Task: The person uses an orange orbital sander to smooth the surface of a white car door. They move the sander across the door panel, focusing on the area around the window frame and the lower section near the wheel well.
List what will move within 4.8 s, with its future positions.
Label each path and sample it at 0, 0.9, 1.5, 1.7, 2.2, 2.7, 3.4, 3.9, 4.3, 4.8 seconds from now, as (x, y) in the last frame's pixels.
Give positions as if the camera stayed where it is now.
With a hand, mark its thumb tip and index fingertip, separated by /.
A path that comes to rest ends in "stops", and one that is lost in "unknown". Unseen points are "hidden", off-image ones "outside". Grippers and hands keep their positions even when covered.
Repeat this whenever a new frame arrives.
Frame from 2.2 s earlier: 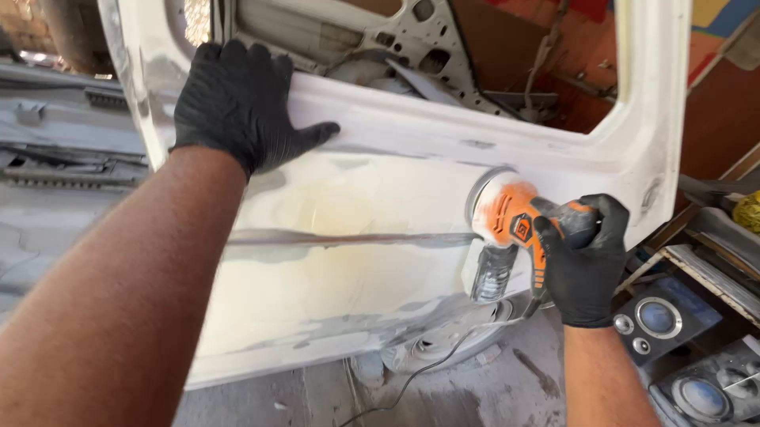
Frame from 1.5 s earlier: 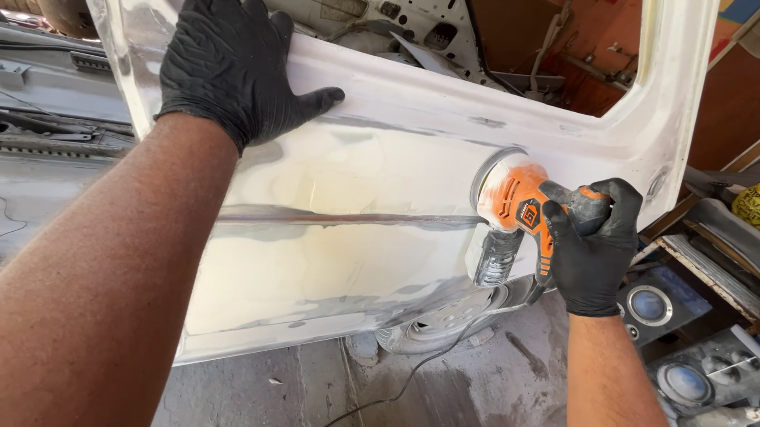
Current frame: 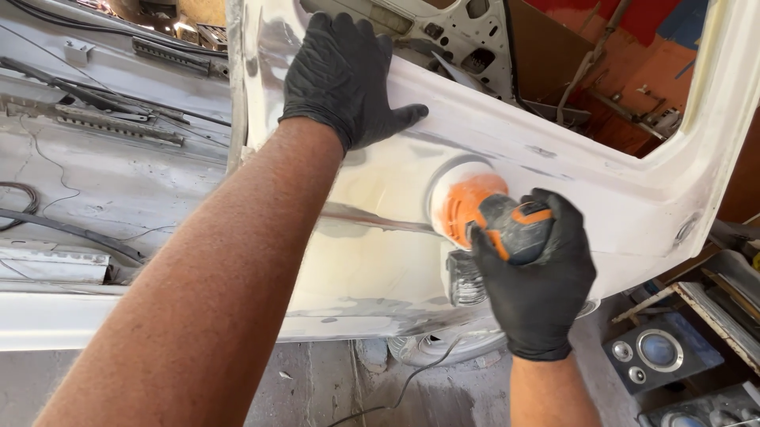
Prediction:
orange orbital sander: (487, 216) (467, 212) (463, 216) (458, 216) (468, 213) (448, 206) (430, 205) (418, 202) (414, 201) (427, 201)
right hand: (482, 228)/(533, 198) (463, 227)/(516, 199) (458, 231)/(508, 205) (454, 230)/(503, 205) (466, 228)/(517, 203) (444, 226)/(496, 195) (425, 224)/(476, 191) (414, 223)/(463, 190) (411, 222)/(458, 192) (425, 222)/(472, 190)

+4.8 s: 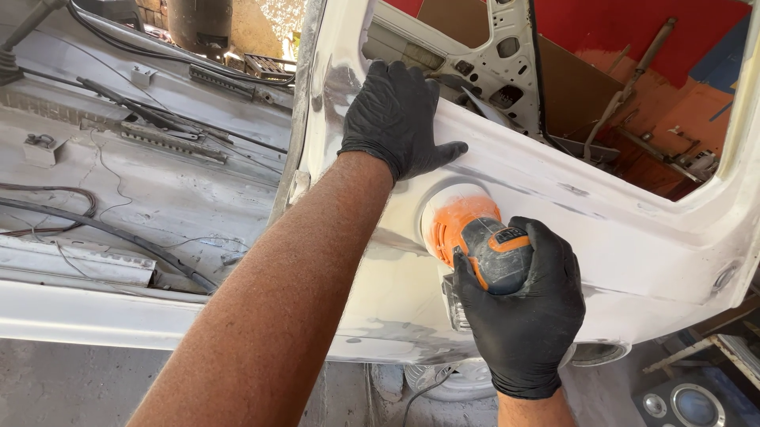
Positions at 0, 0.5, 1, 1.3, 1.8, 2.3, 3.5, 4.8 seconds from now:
orange orbital sander: (471, 234) (490, 235) (465, 232) (454, 230) (443, 228) (454, 228) (474, 239) (463, 230)
right hand: (468, 254)/(516, 227) (485, 253)/(534, 229) (459, 253)/(514, 224) (448, 251)/(501, 224) (438, 252)/(490, 221) (449, 249)/(495, 225) (468, 257)/(517, 232) (457, 253)/(503, 228)

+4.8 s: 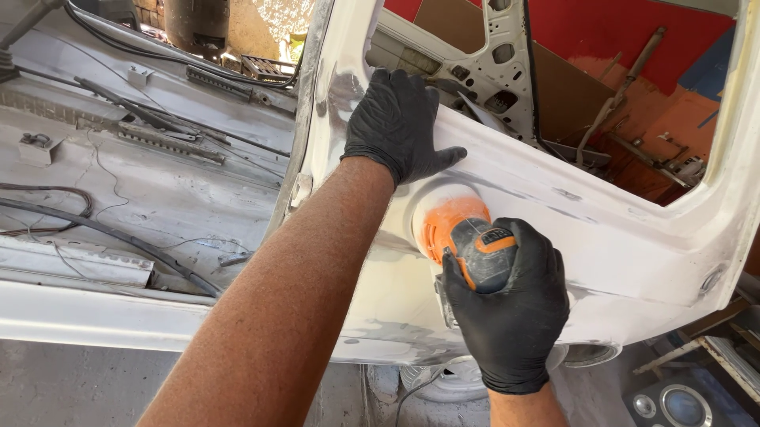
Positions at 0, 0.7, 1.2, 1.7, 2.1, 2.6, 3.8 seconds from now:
orange orbital sander: (462, 232) (497, 240) (469, 238) (472, 234) (508, 245) (531, 249) (482, 237)
right hand: (457, 254)/(501, 231) (491, 261)/(538, 241) (462, 260)/(507, 236) (465, 255)/(512, 229) (502, 263)/(546, 246) (524, 263)/(569, 254) (474, 259)/(523, 233)

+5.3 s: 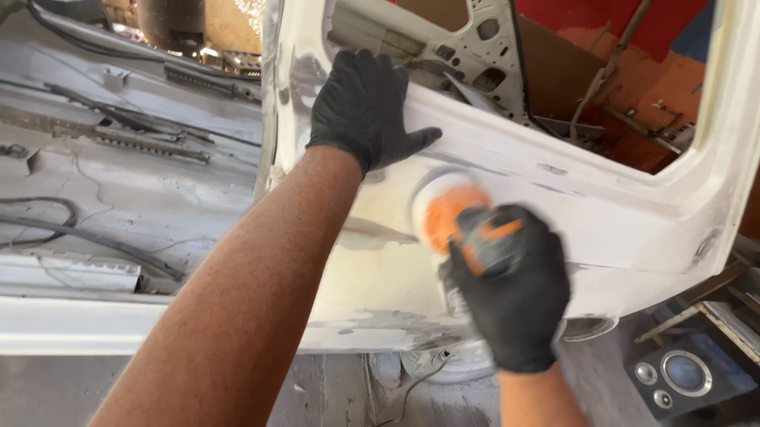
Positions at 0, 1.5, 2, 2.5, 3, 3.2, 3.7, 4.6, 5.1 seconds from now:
orange orbital sander: (464, 222) (520, 230) (497, 226) (508, 228) (494, 223) (509, 227) (504, 229) stops
right hand: (457, 242)/(496, 222) (512, 243)/(561, 228) (487, 245)/(535, 220) (495, 250)/(547, 221) (481, 244)/(530, 214) (500, 242)/(547, 219) (494, 250)/(545, 220) (498, 250)/(550, 223) (491, 262)/(533, 231)

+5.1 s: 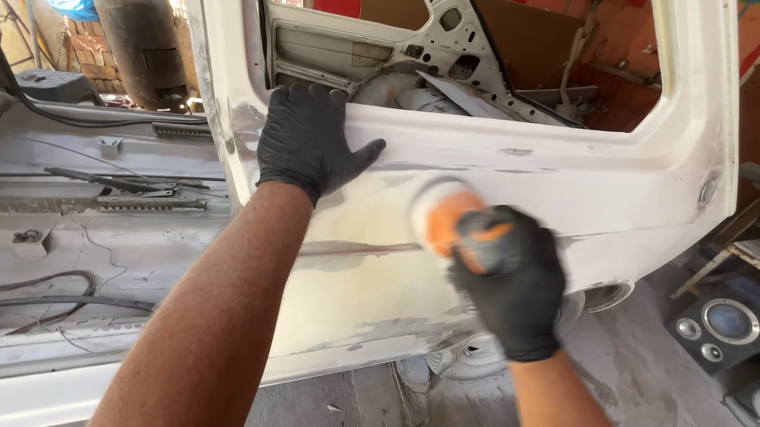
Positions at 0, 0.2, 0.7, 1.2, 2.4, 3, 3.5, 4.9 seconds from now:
orange orbital sander: (464, 227) (504, 221) (467, 225) (445, 229) (458, 230) (495, 226) (499, 227) (562, 229)
right hand: (458, 258)/(488, 222) (497, 237)/(542, 205) (458, 247)/(500, 209) (444, 249)/(475, 208) (454, 250)/(490, 210) (490, 237)/(535, 214) (491, 239)/(534, 215) (566, 228)/(610, 220)

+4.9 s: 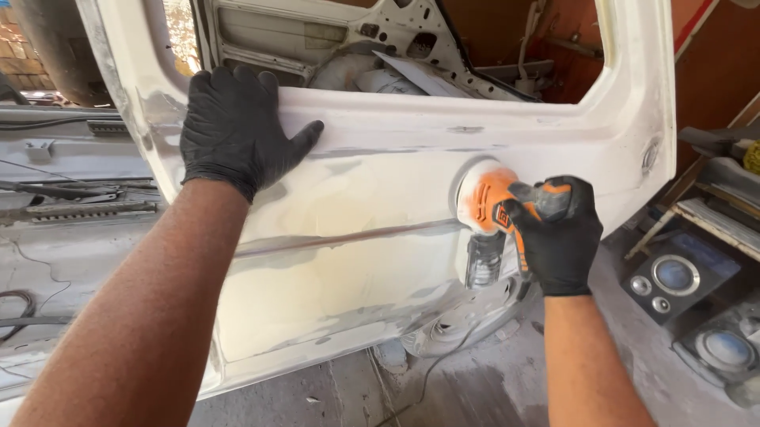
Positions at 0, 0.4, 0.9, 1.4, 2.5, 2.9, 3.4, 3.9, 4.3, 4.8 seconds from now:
orange orbital sander: (508, 203) (339, 219) (328, 220) (338, 219) (375, 216) (356, 217) (353, 213) (311, 221) (359, 215) (412, 206)
left hand: (322, 124)/(260, 94) (315, 124)/(258, 92) (311, 123)/(264, 91) (312, 123)/(263, 97) (321, 123)/(265, 93) (320, 122)/(268, 92) (312, 121)/(296, 67) (315, 123)/(269, 74) (319, 121)/(267, 86) (321, 120)/(262, 88)
right hand: (511, 201)/(552, 190) (336, 248)/(349, 226) (330, 247)/(345, 215) (341, 243)/(363, 203) (383, 244)/(402, 200) (366, 247)/(369, 209) (367, 244)/(358, 225) (327, 262)/(310, 221) (370, 245)/(363, 220) (424, 238)/(427, 196)

